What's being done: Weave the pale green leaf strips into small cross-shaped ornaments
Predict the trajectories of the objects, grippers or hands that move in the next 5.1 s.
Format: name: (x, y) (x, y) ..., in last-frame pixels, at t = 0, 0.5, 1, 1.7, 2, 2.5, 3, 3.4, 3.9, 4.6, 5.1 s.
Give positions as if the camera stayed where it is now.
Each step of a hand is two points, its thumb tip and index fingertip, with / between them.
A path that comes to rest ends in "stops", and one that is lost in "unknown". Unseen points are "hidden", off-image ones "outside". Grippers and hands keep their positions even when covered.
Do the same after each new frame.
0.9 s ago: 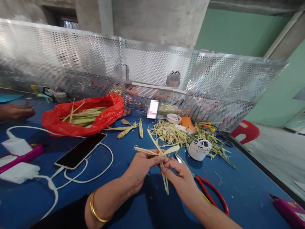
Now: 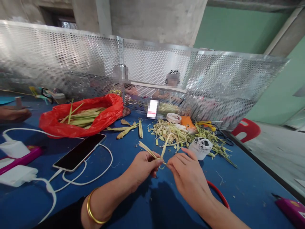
pale green woven leaf-strip cross: (161, 160) (163, 165) (166, 172) (168, 175) (160, 158) (161, 160) (164, 165) (164, 165) (165, 162) (163, 161) (165, 166)
left hand: (166, 159)/(163, 163) (167, 158)/(167, 168) (169, 167)/(172, 177) (174, 173)/(169, 185) (162, 149)/(166, 159) (164, 157)/(164, 159) (168, 167)/(168, 168) (169, 164)/(168, 163) (166, 157)/(169, 160) (167, 161)/(166, 161) (171, 168)/(171, 172)
right hand: (172, 163)/(168, 170) (171, 153)/(171, 161) (176, 150)/(176, 145) (172, 156)/(169, 158) (168, 160)/(169, 162) (163, 170)/(165, 179) (168, 157)/(168, 160) (170, 155)/(166, 152) (167, 161)/(167, 167) (168, 159)/(165, 162) (169, 158)/(167, 163)

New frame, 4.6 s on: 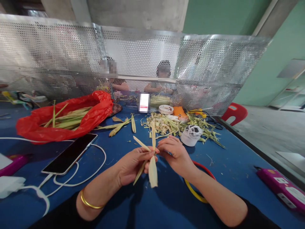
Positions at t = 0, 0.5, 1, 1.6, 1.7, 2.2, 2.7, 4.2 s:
pale green woven leaf-strip cross: (153, 153) (156, 157) (158, 164) (150, 149) (148, 146) (144, 142) (150, 149) (152, 148)
left hand: (157, 153)/(157, 153) (162, 158)/(163, 162) (162, 166)/(163, 177) (151, 142)/(157, 148) (147, 138)/(154, 144) (144, 138)/(150, 139) (154, 149)/(156, 145) (155, 149)/(156, 144)
right hand: (159, 150)/(156, 154) (160, 149)/(158, 154) (155, 157)/(155, 154) (162, 143)/(160, 140) (158, 148)/(157, 152) (162, 151)/(160, 140) (152, 169)/(147, 173) (157, 150)/(156, 155)

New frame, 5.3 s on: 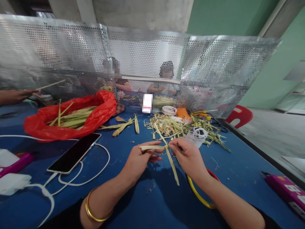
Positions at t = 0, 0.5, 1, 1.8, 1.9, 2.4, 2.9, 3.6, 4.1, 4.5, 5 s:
pale green woven leaf-strip cross: (166, 147) (162, 151) (161, 153) (157, 157) (157, 157) (156, 157) (161, 169) (152, 152) (154, 155) (158, 156) (161, 155)
left hand: (158, 151)/(161, 143) (164, 153)/(165, 149) (164, 161)/(170, 156) (162, 151)/(164, 153) (162, 152)/(164, 151) (162, 152)/(163, 155) (169, 162)/(166, 176) (154, 145)/(158, 149) (160, 150)/(161, 150) (163, 150)/(165, 152) (165, 157)/(164, 151)
right hand: (171, 145)/(169, 149) (169, 149)/(167, 153) (168, 152)/(162, 153) (166, 151)/(167, 158) (166, 151)/(167, 159) (166, 151)/(165, 154) (163, 164)/(160, 168) (159, 169)/(151, 167) (153, 174)/(147, 170) (166, 154)/(167, 160) (163, 152)/(165, 156)

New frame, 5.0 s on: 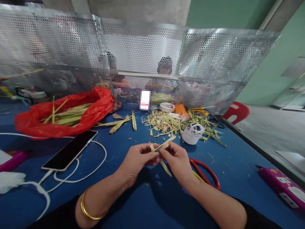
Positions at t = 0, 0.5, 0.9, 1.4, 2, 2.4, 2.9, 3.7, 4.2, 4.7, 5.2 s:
pale green woven leaf-strip cross: (157, 151) (152, 147) (157, 151) (158, 149) (157, 148) (158, 152) (150, 143) (155, 148) (155, 146) (156, 147) (156, 148)
left hand: (161, 153)/(160, 147) (154, 146)/(154, 142) (161, 155)/(165, 155) (163, 153)/(165, 150) (162, 151)/(163, 150) (163, 153)/(164, 157) (153, 142)/(154, 144) (157, 147)/(159, 149) (156, 145)/(160, 146) (159, 149)/(156, 149) (159, 151)/(157, 150)
right hand: (159, 148)/(161, 152) (157, 160)/(150, 156) (161, 150)/(161, 155) (162, 149)/(164, 155) (164, 146)/(161, 136) (161, 147)/(159, 143) (164, 146)/(159, 142) (159, 152)/(161, 151) (165, 143)/(164, 143) (161, 148)/(160, 152) (161, 149)/(160, 153)

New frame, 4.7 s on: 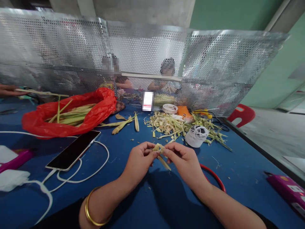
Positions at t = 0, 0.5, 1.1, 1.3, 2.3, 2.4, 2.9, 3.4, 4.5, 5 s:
pale green woven leaf-strip cross: (159, 149) (160, 151) (160, 152) (161, 152) (169, 171) (169, 171) (162, 156) (156, 151) (154, 148) (158, 150)
left hand: (162, 151)/(159, 151) (162, 153)/(161, 152) (161, 156)/(165, 152) (160, 156)/(165, 155) (174, 174)/(171, 185) (175, 174)/(173, 185) (166, 155)/(165, 165) (161, 148)/(160, 155) (158, 143)/(157, 146) (163, 149)/(162, 149)
right hand: (165, 150)/(163, 154) (165, 152)/(163, 156) (163, 152)/(164, 156) (163, 152)/(162, 146) (166, 148)/(167, 153) (168, 146)/(168, 152) (165, 148)/(169, 155) (164, 146)/(166, 152) (150, 168)/(155, 182) (152, 164)/(159, 181)

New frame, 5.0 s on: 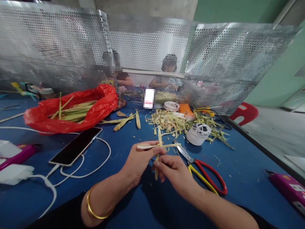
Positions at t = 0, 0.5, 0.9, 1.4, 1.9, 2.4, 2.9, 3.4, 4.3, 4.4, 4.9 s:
pale green woven leaf-strip cross: (159, 147) (157, 144) (162, 153) (166, 167) (167, 168) (163, 157) (166, 160) (166, 157) (159, 145) stops
left hand: (164, 146)/(163, 146) (163, 147)/(161, 143) (167, 155)/(167, 155) (173, 168)/(165, 177) (171, 167)/(166, 173) (166, 148)/(168, 160) (173, 161)/(169, 166) (170, 154)/(168, 161) (164, 147)/(162, 143) stops
right hand: (153, 160)/(160, 177) (164, 150)/(164, 155) (170, 147)/(167, 144) (166, 152)/(170, 157) (166, 150)/(170, 157) (166, 143)/(167, 150) (165, 145)/(168, 152) (167, 143)/(167, 149) (160, 155)/(163, 164) (160, 156)/(163, 166) (167, 149)/(164, 153)

